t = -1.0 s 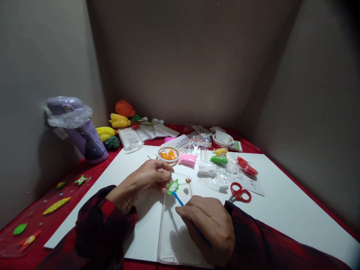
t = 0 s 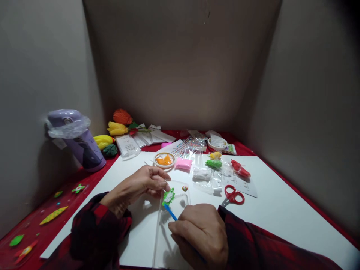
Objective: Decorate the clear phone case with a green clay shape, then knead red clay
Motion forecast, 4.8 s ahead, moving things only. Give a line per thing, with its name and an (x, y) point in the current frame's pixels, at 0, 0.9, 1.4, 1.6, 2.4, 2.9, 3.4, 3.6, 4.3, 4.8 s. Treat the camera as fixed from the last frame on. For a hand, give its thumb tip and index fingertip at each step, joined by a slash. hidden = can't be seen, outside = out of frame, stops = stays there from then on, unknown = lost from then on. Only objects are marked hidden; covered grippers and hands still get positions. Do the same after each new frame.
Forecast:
blue sculpting tool: (175, 220) (217, 184) (207, 190) (203, 197) (202, 188) (202, 186) (205, 190) (208, 188) stops
left hand: (169, 186)/(169, 181) (169, 189)/(168, 187) (169, 191)/(166, 192) (167, 192)/(166, 191) (162, 193)/(164, 193) (177, 181)/(177, 182) (189, 190)/(190, 194) (191, 193)/(192, 197) (193, 190)/(193, 194) (195, 191)/(193, 193)
right hand: (178, 227)/(172, 232) (208, 181)/(200, 181) (205, 193)/(201, 195) (205, 202)/(198, 201) (198, 190)/(193, 192) (195, 191)/(193, 190) (194, 193)/(194, 192) (195, 189)/(195, 188) (195, 185)/(199, 186) (197, 191)/(198, 187)

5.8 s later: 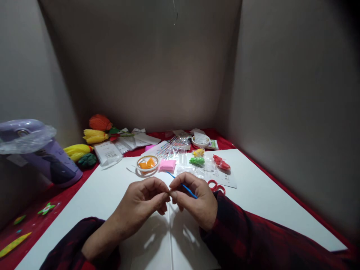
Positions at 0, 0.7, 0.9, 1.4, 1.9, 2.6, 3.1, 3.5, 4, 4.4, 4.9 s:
blue sculpting tool: (184, 187) (185, 186) (188, 181) (186, 184) (182, 187) (186, 186) (182, 187) (189, 176) (189, 175) (184, 185) (182, 190)
left hand: (171, 194)/(169, 197) (173, 196)/(169, 199) (171, 194)/(167, 199) (169, 190)/(165, 199) (171, 192)/(166, 200) (170, 189)/(167, 196) (171, 191)/(166, 201) (169, 190)/(165, 193) (168, 191)/(164, 198) (167, 189)/(164, 198) (144, 175)/(142, 187)
right hand: (171, 193)/(172, 191) (174, 192)/(173, 189) (179, 186)/(177, 184) (180, 187)/(173, 186) (175, 193)/(168, 195) (179, 190)/(172, 188) (177, 192)/(170, 190) (185, 179)/(179, 178) (183, 177)/(178, 177) (179, 189)/(169, 188) (176, 192)/(166, 193)

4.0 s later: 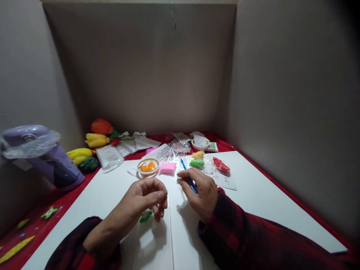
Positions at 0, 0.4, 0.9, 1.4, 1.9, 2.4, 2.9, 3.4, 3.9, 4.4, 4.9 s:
blue sculpting tool: (189, 178) (184, 187) (181, 192) (186, 191) (186, 190) (187, 190) (187, 187) (182, 192) (180, 193) stops
left hand: (168, 193)/(164, 200) (168, 191)/(164, 201) (145, 178)/(143, 190) (138, 176)/(133, 183) (116, 222)/(117, 224) (118, 233)/(119, 235) (141, 182)/(141, 179) (142, 186)/(144, 183) (149, 186)/(149, 180) (150, 187)/(151, 180) (151, 188)/(151, 181)
right hand: (182, 179)/(178, 179) (178, 191)/(169, 190) (176, 194)/(167, 195) (179, 193)/(170, 193) (179, 193)/(172, 192) (179, 192)/(171, 192) (180, 189)/(173, 189) (177, 194)/(169, 195) (175, 196)/(166, 198) (175, 197)/(165, 200) (175, 195)/(165, 201)

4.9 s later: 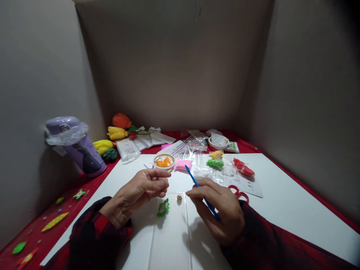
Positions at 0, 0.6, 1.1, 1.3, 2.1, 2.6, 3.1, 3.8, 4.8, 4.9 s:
blue sculpting tool: (203, 194) (198, 202) (195, 202) (195, 203) (195, 204) (195, 205) (195, 204) (178, 229) (178, 223) (178, 225)
left hand: (171, 184)/(170, 176) (164, 187)/(163, 182) (167, 190)/(165, 187) (165, 190)/(163, 188) (166, 204)/(167, 199) (167, 208)/(169, 205) (166, 200)/(167, 201) (161, 188)/(164, 188) stops
right hand: (197, 194)/(187, 198) (192, 203)/(183, 205) (189, 204)/(181, 208) (189, 205)/(181, 209) (190, 208)/(181, 210) (191, 209)/(182, 210) (189, 208)/(180, 207) (187, 249)/(174, 248) (181, 237)/(175, 241) (181, 240)/(175, 243)

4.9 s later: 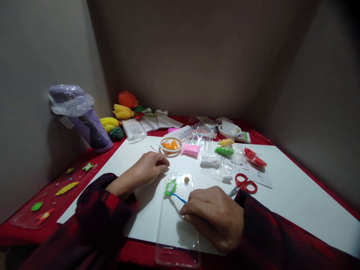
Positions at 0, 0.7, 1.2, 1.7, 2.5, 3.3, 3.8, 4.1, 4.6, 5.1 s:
blue sculpting tool: (186, 202) (188, 197) (186, 199) (185, 200) (186, 197) stops
right hand: (189, 216)/(183, 218) (190, 207)/(183, 210) (190, 212)/(182, 212) (190, 214)/(182, 214) (191, 210)/(183, 212) (192, 205)/(186, 209) (192, 209)/(184, 212) (192, 206)/(184, 209) (191, 208)/(182, 210) (192, 210)/(183, 212)

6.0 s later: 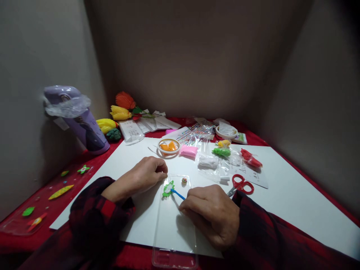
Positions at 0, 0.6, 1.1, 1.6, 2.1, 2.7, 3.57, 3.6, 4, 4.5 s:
blue sculpting tool: (185, 200) (186, 201) (184, 200) (186, 199) (183, 200) (187, 197) (183, 214) (183, 214) (188, 205) (189, 201)
left hand: (163, 174)/(165, 178) (164, 175)/(165, 178) (164, 175)/(165, 178) (164, 175)/(165, 178) (164, 175)/(165, 178) (164, 173)/(164, 178) (171, 177)/(172, 168) stops
right hand: (190, 212)/(182, 214) (193, 217)/(185, 217) (190, 215)/(183, 217) (192, 213)/(183, 216) (190, 217)/(183, 217) (192, 211)/(184, 215) (184, 225)/(185, 232) (184, 224)/(183, 229) (196, 209)/(188, 219) (199, 207)/(188, 213)

